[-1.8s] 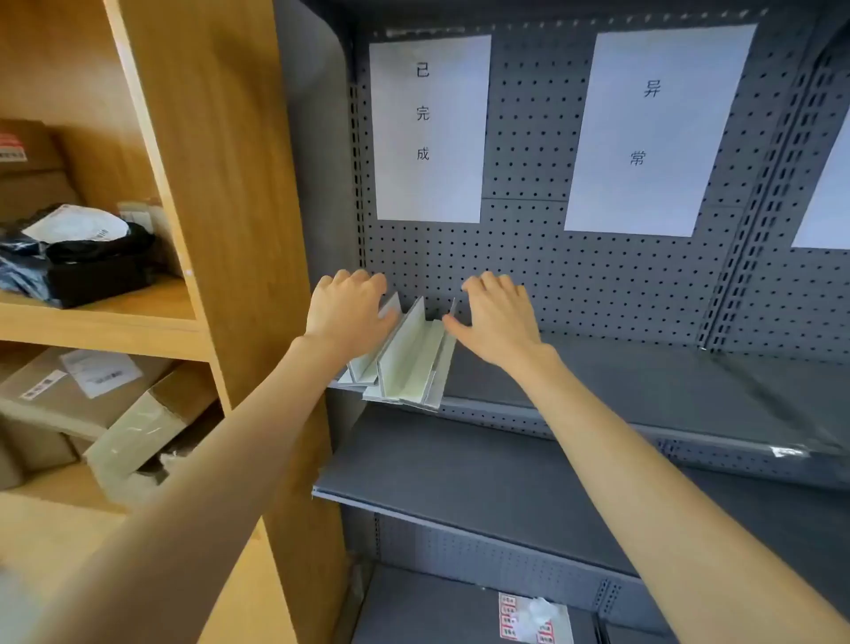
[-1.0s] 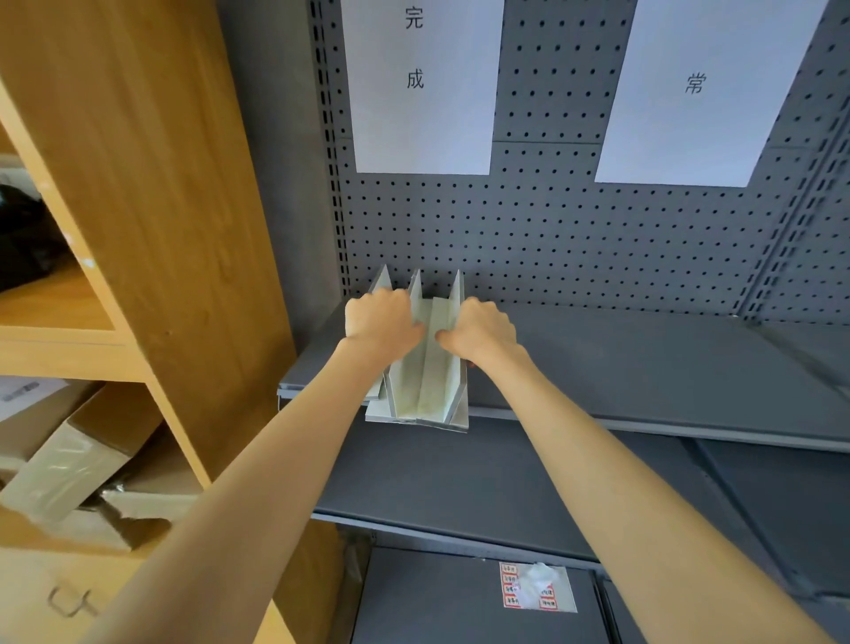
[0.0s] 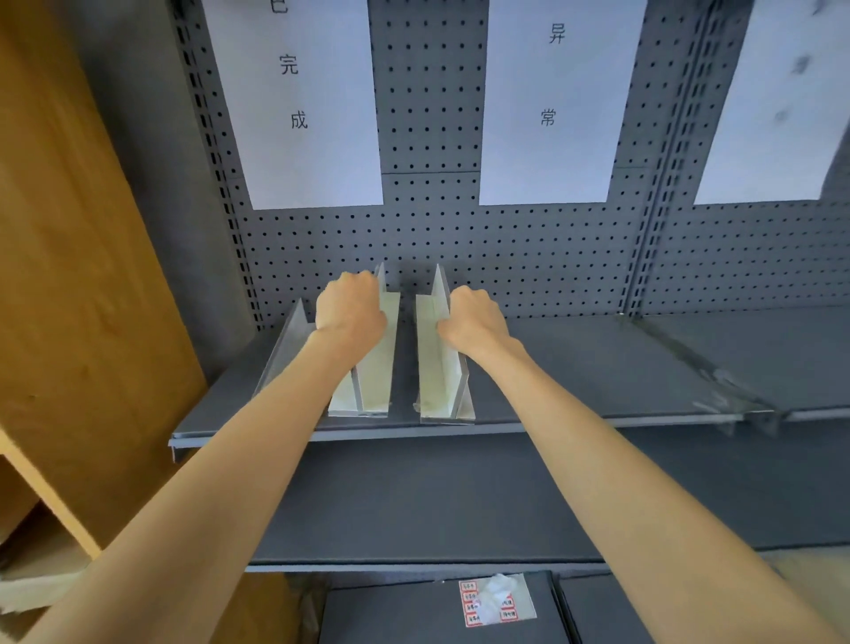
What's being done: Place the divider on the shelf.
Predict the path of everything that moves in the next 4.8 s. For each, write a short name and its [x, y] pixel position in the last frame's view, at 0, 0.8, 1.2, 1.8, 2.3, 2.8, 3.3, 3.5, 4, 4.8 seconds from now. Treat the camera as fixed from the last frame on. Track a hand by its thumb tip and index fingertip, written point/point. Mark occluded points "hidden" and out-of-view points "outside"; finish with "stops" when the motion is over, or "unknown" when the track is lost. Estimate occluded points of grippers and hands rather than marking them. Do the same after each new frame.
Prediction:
white T-shaped shelf divider: [445, 352] outside outside outside outside outside outside outside outside outside
white T-shaped shelf divider: [369, 353] [719, 362] [798, 346] [745, 343] [719, 358] [713, 355] stops
left hand: [366, 310]/[366, 309] [717, 309]/[736, 305] [799, 294]/[817, 296] [736, 302]/[770, 303] [720, 321]/[731, 321] [736, 307]/[762, 308] outside outside outside outside
right hand: [463, 326]/[458, 317] outside outside outside outside outside outside outside outside outside

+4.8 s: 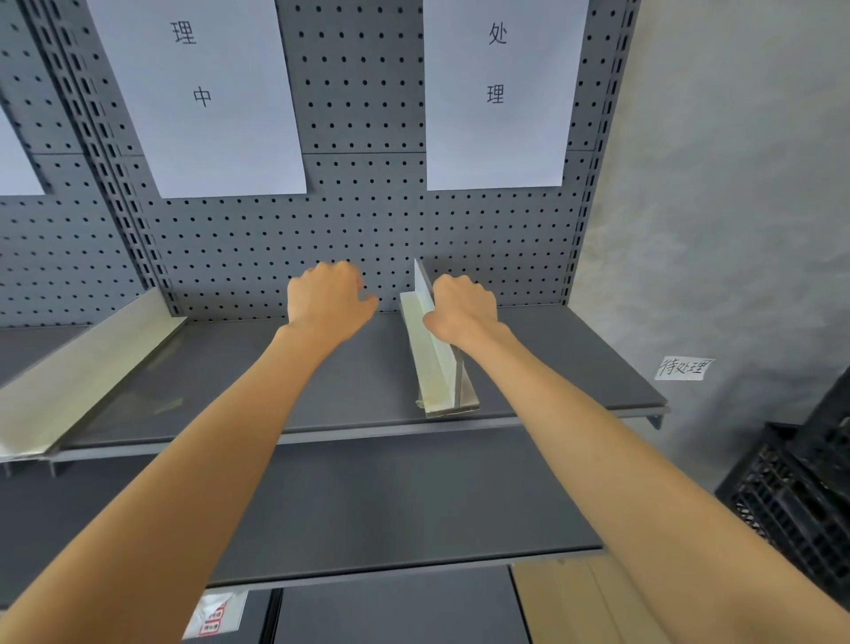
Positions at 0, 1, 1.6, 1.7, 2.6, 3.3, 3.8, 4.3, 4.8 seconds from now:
white T-shaped shelf divider: [440, 348] [412, 362] [416, 341] stops
left hand: [362, 287]/[353, 284] [324, 296]/[317, 298] [247, 287]/[238, 283] [215, 284]/[208, 282] outside outside outside outside outside
right hand: [450, 313]/[446, 309] [409, 336]/[403, 333] [336, 273]/[351, 257] [310, 268]/[326, 254] outside outside outside outside outside

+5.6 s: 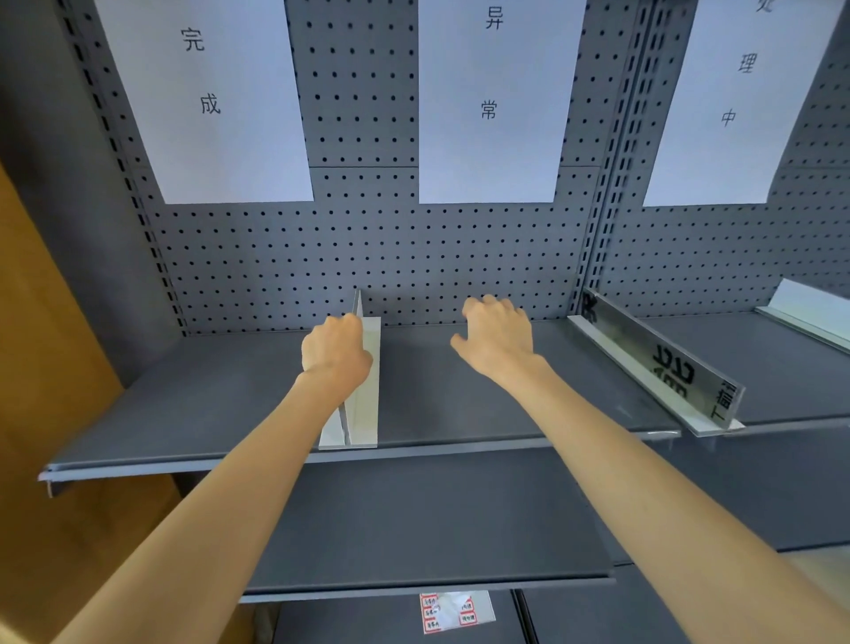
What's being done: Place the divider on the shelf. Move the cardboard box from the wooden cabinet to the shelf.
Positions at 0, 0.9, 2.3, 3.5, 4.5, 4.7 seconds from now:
left hand: [347, 348]/[348, 343] [346, 299]/[331, 291] unknown
right hand: [457, 329]/[467, 311] [456, 307]/[465, 293] outside outside outside outside

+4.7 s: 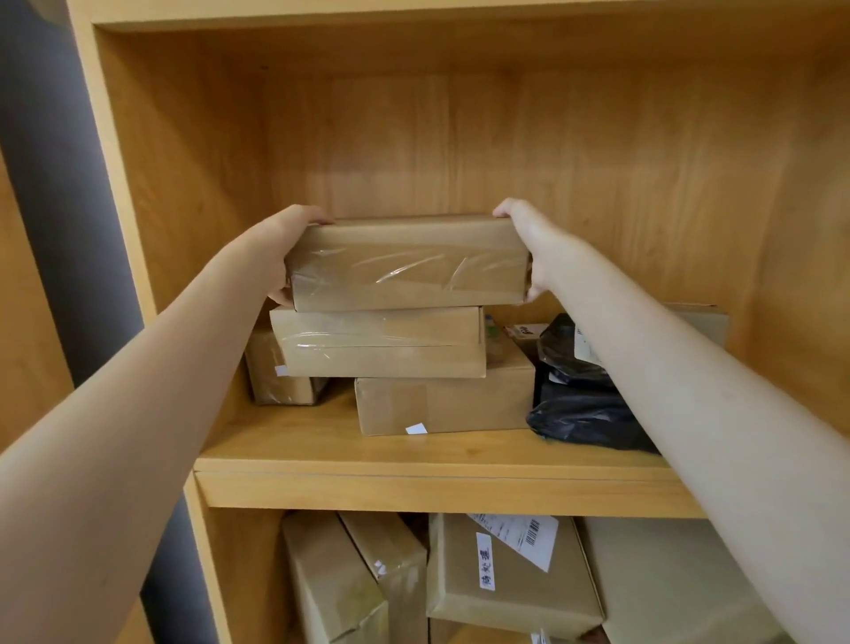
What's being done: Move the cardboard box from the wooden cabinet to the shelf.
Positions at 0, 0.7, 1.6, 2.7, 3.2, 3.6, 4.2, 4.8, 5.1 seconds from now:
cardboard box with shipping label and red sticker: [408, 263] [415, 272] [537, 445] [506, 451] [562, 463] [607, 441] [630, 414] [749, 365] [810, 351]
left hand: [339, 228]/[315, 243] [321, 234]/[286, 250] [374, 530]/[331, 461] [798, 426]/[432, 447] [756, 608]/[452, 455] [614, 578]/[509, 482] [468, 618]/[434, 557] outside/[718, 564] outside/[468, 511]
right hand: [492, 216]/[496, 243] [521, 227]/[526, 246] [849, 536]/[800, 524] outside/[789, 588] outside outside outside outside outside

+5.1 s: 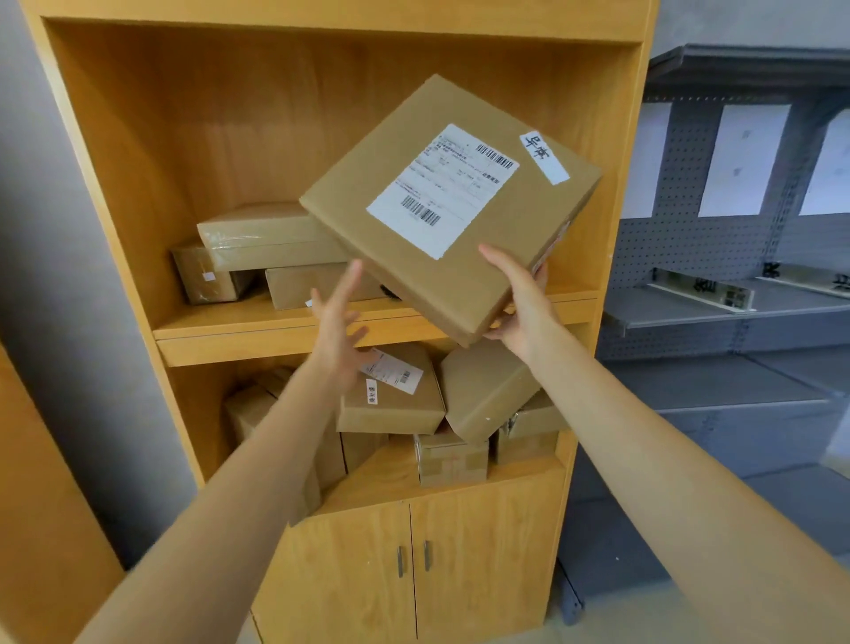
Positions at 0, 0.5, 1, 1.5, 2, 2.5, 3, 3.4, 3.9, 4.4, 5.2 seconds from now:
cardboard box with shipping label and red sticker: [449, 206] [426, 242] [515, 252] [679, 250] [784, 248] [793, 234] [790, 225] [759, 240] [731, 273] [727, 285] [730, 287]
left hand: [370, 265]/[322, 287] [331, 266]/[337, 276] [439, 269]/[442, 275] [653, 264]/[633, 270] [784, 251]/[739, 257] [785, 233]/[780, 238] [798, 226]/[785, 231] [787, 235]/[777, 240] [756, 259]/[751, 265] [744, 265]/[723, 275] [742, 257]/[718, 267]
right hand: [473, 251]/[521, 252] [485, 281]/[513, 254] [592, 279]/[611, 268] [798, 271]/[788, 261] outside outside outside [835, 233]/[819, 234] [797, 257]/[784, 263] [789, 263]/[785, 270] [797, 250]/[789, 255]

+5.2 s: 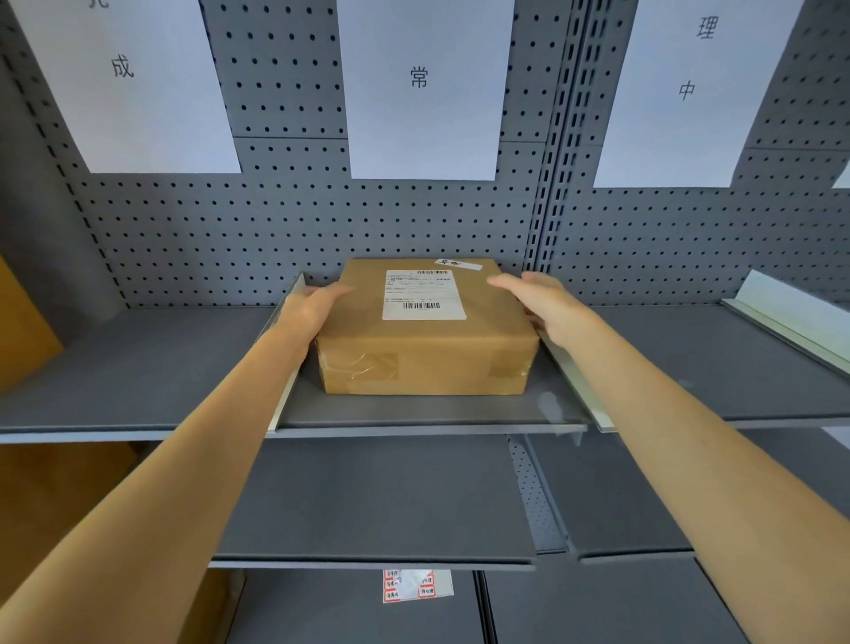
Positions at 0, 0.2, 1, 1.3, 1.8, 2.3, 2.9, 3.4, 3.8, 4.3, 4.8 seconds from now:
left hand: [349, 283]/[331, 294] [354, 267]/[322, 256] outside unknown
right hand: [482, 275]/[513, 276] [484, 255]/[516, 234] outside/[46, 249] outside unknown

